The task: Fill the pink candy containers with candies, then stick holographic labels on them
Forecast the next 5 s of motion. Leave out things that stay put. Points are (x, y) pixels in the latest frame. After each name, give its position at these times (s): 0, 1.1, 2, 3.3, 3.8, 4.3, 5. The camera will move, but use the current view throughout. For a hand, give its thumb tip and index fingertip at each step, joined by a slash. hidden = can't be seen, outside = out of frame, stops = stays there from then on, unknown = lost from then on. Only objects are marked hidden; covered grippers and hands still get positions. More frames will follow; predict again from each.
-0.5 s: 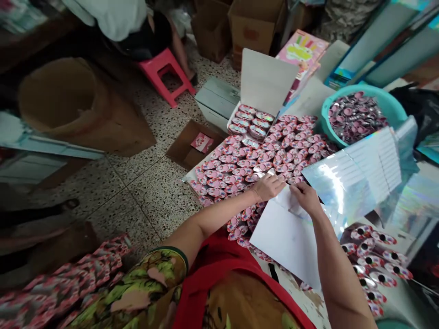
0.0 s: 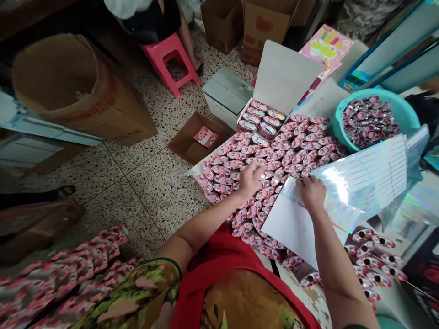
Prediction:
holographic label sheet: (302, 224) (300, 211) (300, 211) (300, 211) (308, 223) (349, 276) (220, 260)
holographic label strip: (263, 175) (239, 150) (239, 144) (248, 134) stops
left hand: (271, 174)/(272, 177) (231, 146)/(228, 148) (232, 142)/(230, 143) (239, 138)/(235, 135) (287, 192)/(283, 194) (283, 203)/(287, 208) (152, 255)/(184, 226)
right hand: (297, 182)/(297, 184) (243, 149)/(249, 157) (241, 138)/(247, 145) (265, 139)/(264, 139) (339, 219)/(340, 223) (367, 327)/(369, 293) (274, 262)/(271, 240)

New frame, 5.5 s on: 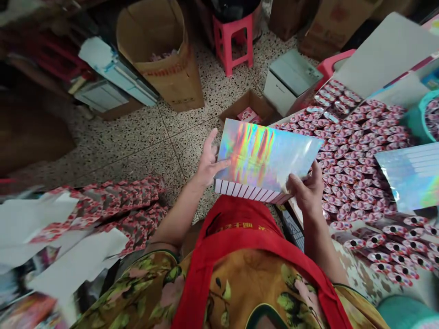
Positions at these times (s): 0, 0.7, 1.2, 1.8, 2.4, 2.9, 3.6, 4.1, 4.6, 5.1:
holographic label sheet: (264, 163) (244, 162) (229, 168) (230, 185) (260, 189) (292, 209) (320, 183) (326, 184) stops
left hand: (234, 160)/(223, 132) (222, 162)/(223, 154) (211, 155)/(211, 158) (217, 165)/(216, 169) (247, 163)/(248, 159) (276, 186)/(277, 189) (301, 157)/(301, 158) (315, 167)/(318, 165) (317, 171)/(315, 168) (320, 165)/(321, 163)
right hand: (290, 174)/(305, 156) (274, 172)/(277, 163) (265, 167)/(264, 168) (242, 180)/(242, 180) (282, 186)/(281, 188) (315, 211)/(319, 221) (318, 167)/(317, 171) (321, 165)/(316, 170) (323, 166)/(320, 171) (323, 166)/(320, 172)

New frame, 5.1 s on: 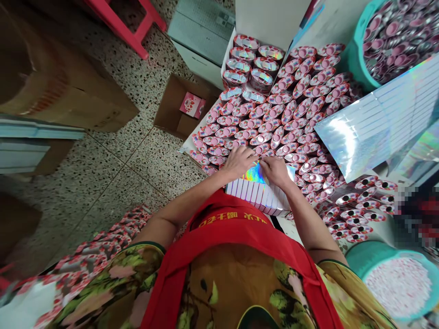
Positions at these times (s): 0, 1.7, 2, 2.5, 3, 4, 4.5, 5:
holographic label strip: hidden (246, 121) (235, 107) (233, 106) (232, 106) (232, 109) (231, 105) (231, 105)
left hand: (255, 164)/(257, 158) (237, 121)/(238, 123) (224, 112)/(227, 115) (225, 113)/(226, 114) (224, 112)/(226, 115) (219, 111)/(220, 110) (255, 163)/(254, 158) (252, 167)/(254, 165)
right hand: (260, 161)/(261, 167) (253, 120)/(258, 126) (243, 105)/(245, 110) (241, 101)/(241, 102) (239, 101)/(241, 102) (243, 98)/(242, 97) (261, 161)/(262, 161) (262, 158)/(263, 162)

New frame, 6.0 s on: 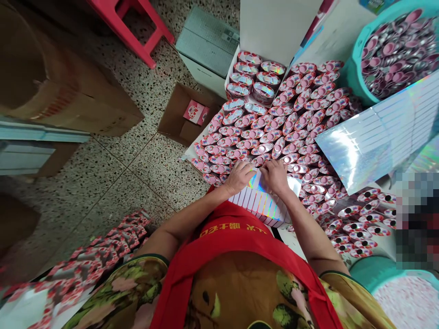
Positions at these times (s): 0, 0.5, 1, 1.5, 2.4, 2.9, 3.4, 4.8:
holographic label strip: hidden (240, 162) (242, 147) (247, 120) stops
left hand: (254, 174)/(256, 173) (238, 157)/(234, 158) (236, 142)/(233, 143) (236, 123)/(238, 125) (236, 122)/(236, 123) (258, 159)/(258, 157) (266, 181)/(271, 176) (217, 140)/(216, 142)
right hand: (262, 167)/(263, 169) (261, 159)/(259, 158) (243, 148)/(251, 155) (254, 119)/(257, 122) (258, 116)/(260, 117) (266, 163)/(270, 162) (274, 176)/(273, 179) (230, 136)/(237, 141)

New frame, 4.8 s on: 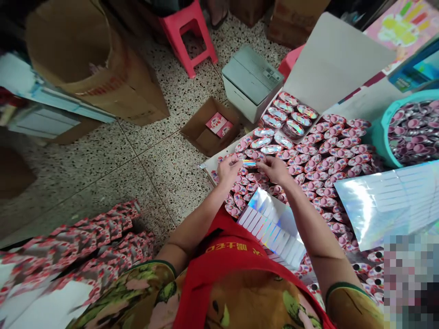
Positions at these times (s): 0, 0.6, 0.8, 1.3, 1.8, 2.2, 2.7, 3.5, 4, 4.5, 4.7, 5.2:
holographic label strip: (249, 164) (243, 144) stops
holographic label strip: hidden hidden hidden hidden hidden hidden (260, 204) (255, 159) (255, 155) stops
left hand: (241, 161)/(240, 163) (237, 148)/(237, 150) (238, 149)/(238, 151) (235, 148)/(236, 149) (260, 189)/(262, 184) (263, 201)/(268, 198) (256, 198)/(251, 198) (245, 154)/(245, 157) (248, 147)/(244, 146) (263, 198)/(265, 194) (261, 198)/(263, 197) (260, 203)/(260, 204)
right hand: (255, 162)/(260, 168) (251, 138)/(252, 138) (252, 139)/(252, 138) (253, 136)/(251, 136) (275, 192)/(276, 191) (273, 198)/(273, 201) (274, 196)/(274, 197) (261, 163)/(262, 166) (264, 157)/(267, 158) (267, 199)/(270, 197) (268, 199)/(268, 198) (274, 196)/(276, 197)

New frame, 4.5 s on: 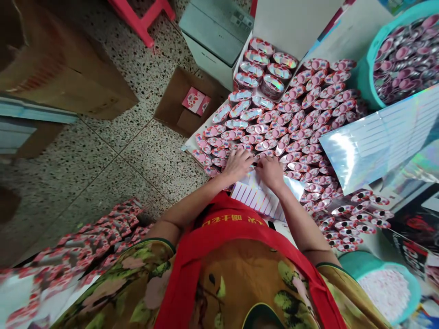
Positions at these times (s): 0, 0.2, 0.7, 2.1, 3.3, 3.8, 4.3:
left hand: (252, 168)/(254, 163) (251, 168)/(253, 167) (250, 173)/(250, 174) (254, 164)/(259, 158) (259, 161)/(258, 160) (260, 158)/(259, 160) (250, 160)/(249, 164)
right hand: (257, 168)/(259, 166) (257, 168)/(257, 167) (263, 163)/(264, 164) (264, 160)/(266, 157) stops

